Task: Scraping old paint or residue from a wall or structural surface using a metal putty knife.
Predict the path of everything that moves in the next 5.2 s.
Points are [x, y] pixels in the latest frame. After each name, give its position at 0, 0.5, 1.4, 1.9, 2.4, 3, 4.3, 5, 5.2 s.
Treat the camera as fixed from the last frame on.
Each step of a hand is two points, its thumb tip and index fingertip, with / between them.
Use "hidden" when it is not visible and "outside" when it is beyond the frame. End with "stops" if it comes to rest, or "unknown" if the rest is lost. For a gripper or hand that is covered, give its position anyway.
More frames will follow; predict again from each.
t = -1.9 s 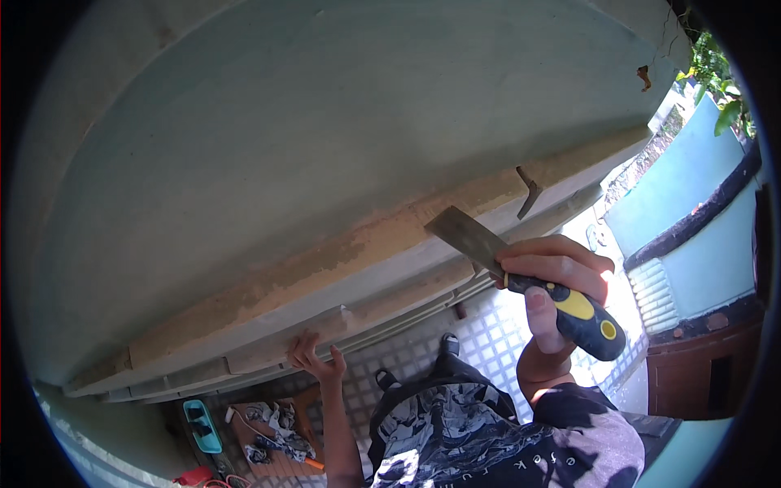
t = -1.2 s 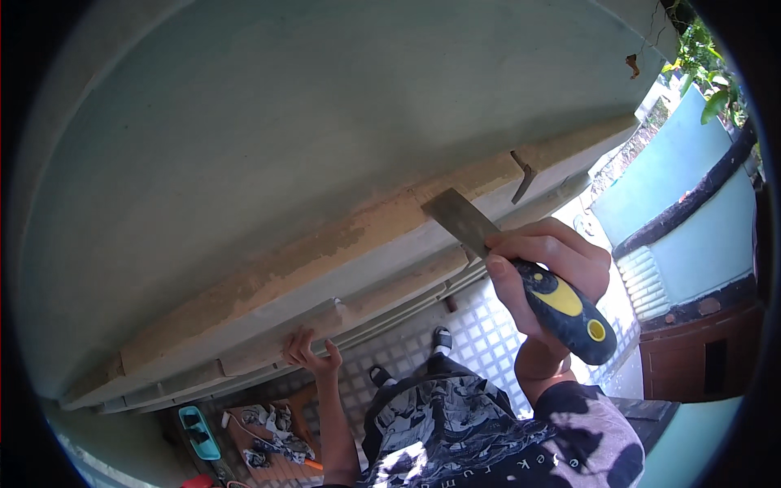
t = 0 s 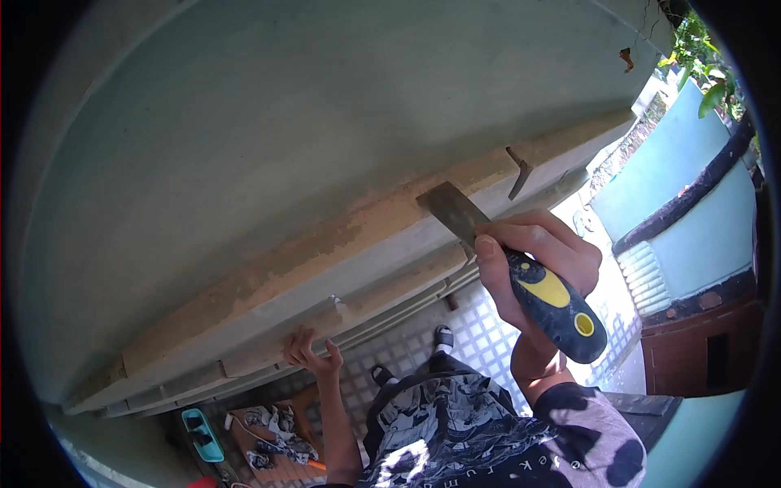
putty knife with black and yellow handle: [512, 262] [509, 250] [508, 272] [504, 253] [489, 265] [479, 293] [445, 296] [466, 319] [455, 308]
right hand: [484, 236]/[488, 233] [480, 238]/[486, 231] [479, 247]/[485, 241] [466, 242]/[468, 235] [451, 262]/[443, 236] [433, 272]/[438, 252] [398, 296]/[397, 272] [406, 303]/[406, 281] [407, 296]/[405, 272]

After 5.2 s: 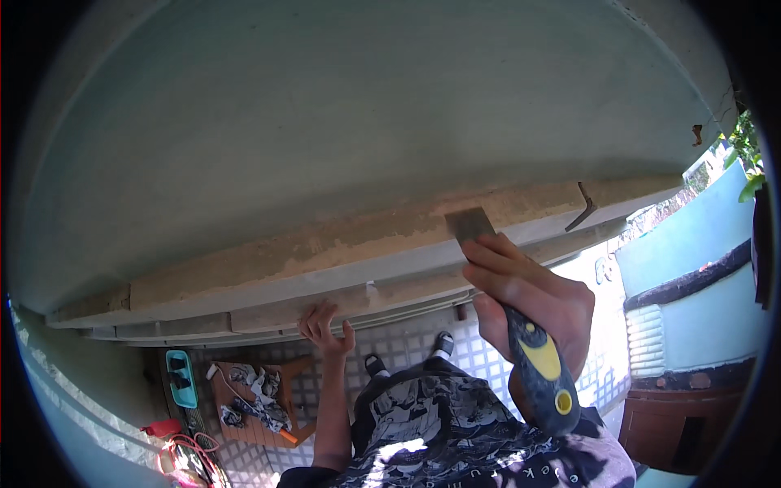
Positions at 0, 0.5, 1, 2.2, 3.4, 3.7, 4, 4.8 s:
putty knife with black and yellow handle: [519, 320] [519, 310] [530, 320] [558, 290] [569, 284] [568, 297] [568, 294] [577, 280]
right hand: [480, 297]/[477, 274] [476, 290]/[475, 271] [488, 285]/[484, 263] [526, 261]/[513, 249] [545, 257]/[533, 244] [546, 266]/[533, 254] [548, 266]/[531, 252] [553, 258]/[538, 247]

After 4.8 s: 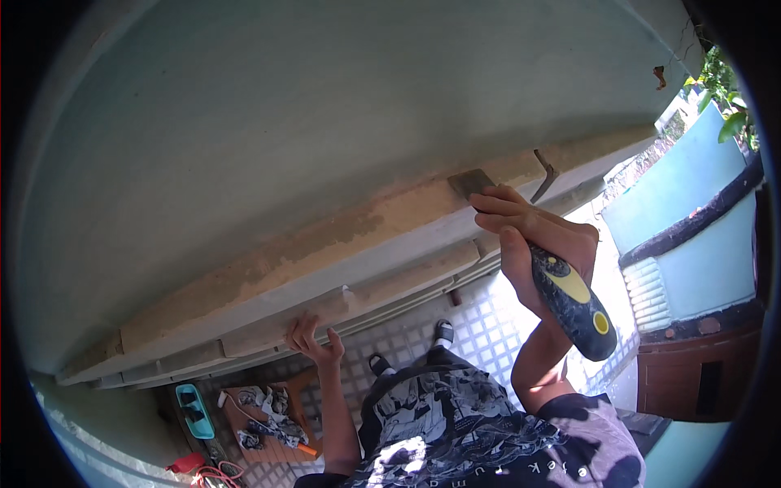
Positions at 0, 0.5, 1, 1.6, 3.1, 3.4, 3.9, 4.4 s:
putty knife with black and yellow handle: [538, 256] [548, 275] [547, 263] [534, 273] [568, 242] [570, 240] [533, 294] [541, 287]
left hand: [329, 328]/[312, 318] [329, 329]/[311, 318] [327, 329]/[312, 318] [360, 312]/[359, 301] [355, 307]/[355, 303] stops
right hand: [507, 237]/[489, 228] [514, 235]/[498, 223] [519, 234]/[504, 222] [509, 239]/[492, 226] [543, 216]/[531, 207] [543, 214]/[529, 204] [492, 259]/[490, 251] [488, 400]/[490, 261]

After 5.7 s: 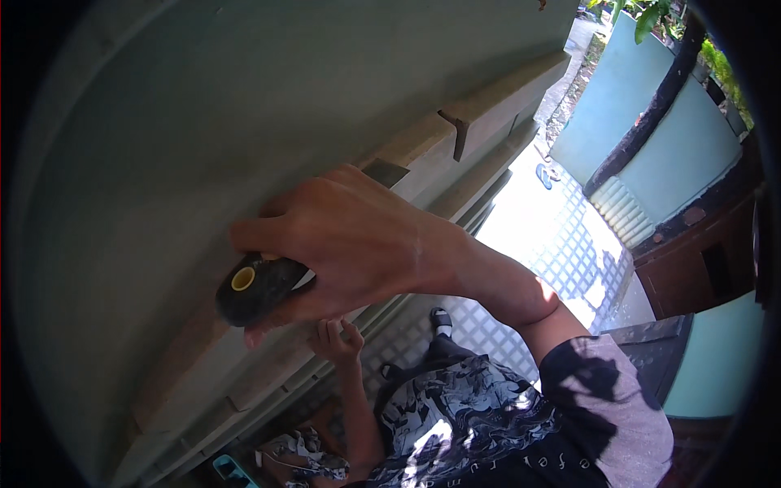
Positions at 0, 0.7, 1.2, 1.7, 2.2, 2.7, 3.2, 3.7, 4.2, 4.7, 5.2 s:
putty knife with black and yellow handle: [311, 238] [327, 293] [406, 287] [308, 242] [294, 248] [356, 306] [358, 259] [568, 127] [516, 127] [569, 147] [568, 142]
left hand: [340, 321]/[336, 319] [349, 317]/[343, 312] [355, 318]/[350, 311] [356, 318]/[357, 314] [359, 317]/[359, 312] [358, 318]/[357, 311] [350, 319]/[346, 316] [351, 339]/[343, 332] [382, 302]/[366, 282] [472, 158]/[406, 152] [456, 229]/[434, 218]
right hand: [282, 293]/[280, 267] [248, 354]/[274, 345] [271, 292]/[338, 306] [263, 293]/[368, 294] [274, 290]/[330, 297] [284, 331]/[320, 348] [290, 287]/[311, 282] [659, 155]/[645, 133] [585, 143]/[559, 141] [646, 175]/[618, 164] [658, 174]/[629, 167]

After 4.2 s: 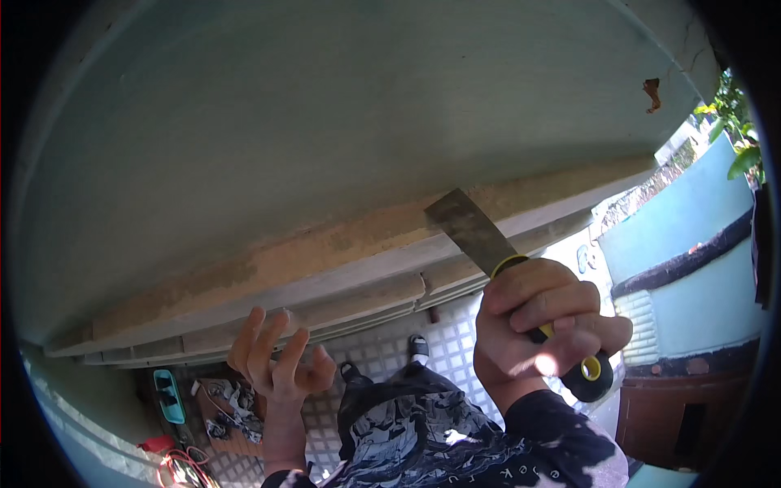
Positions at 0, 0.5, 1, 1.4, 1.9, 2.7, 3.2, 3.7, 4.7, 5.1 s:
putty knife with black and yellow handle: [519, 281] [592, 302] [595, 294] [550, 312] [532, 334] [523, 324] [521, 314] [517, 296] [523, 298] [531, 338]
left hand: [313, 352]/[301, 332] [478, 257]/[407, 219] [409, 332]/[390, 311] [244, 319]/[222, 287] stops
right hand: [583, 358]/[562, 324] [649, 384]/[630, 353] [662, 389]/[637, 365] [607, 437]/[582, 400] [553, 442]/[565, 415] [536, 426]/[539, 402] [531, 398]/[539, 389] [530, 396]/[539, 374] [529, 390]/[535, 382] [553, 447]/[557, 417]

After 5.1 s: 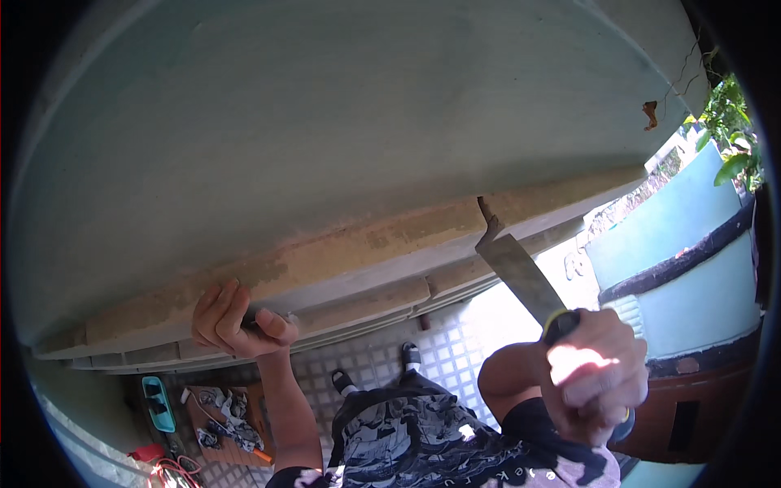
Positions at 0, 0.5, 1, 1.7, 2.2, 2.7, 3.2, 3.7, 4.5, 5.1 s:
putty knife with black and yellow handle: [561, 326] [562, 316] [543, 322] [491, 304] [457, 327] [463, 360] [544, 346] [572, 327] [598, 324] [610, 317]
left hand: [264, 308]/[245, 286] [264, 309]/[246, 289] [271, 305]/[253, 286] [279, 303]/[263, 281] [281, 305]/[266, 281] [272, 305]/[257, 279] [266, 304]/[247, 279] [260, 308]/[241, 287] [258, 307]/[236, 290] [258, 296]/[242, 284]
right hand: [591, 419]/[588, 396] [581, 400]/[577, 392] [540, 401]/[574, 396] [516, 384]/[528, 400] [476, 411]/[486, 414] [455, 444]/[460, 419] [555, 383]/[532, 379] [616, 399]/[589, 394] [610, 391]/[608, 369] [649, 402]/[634, 367]

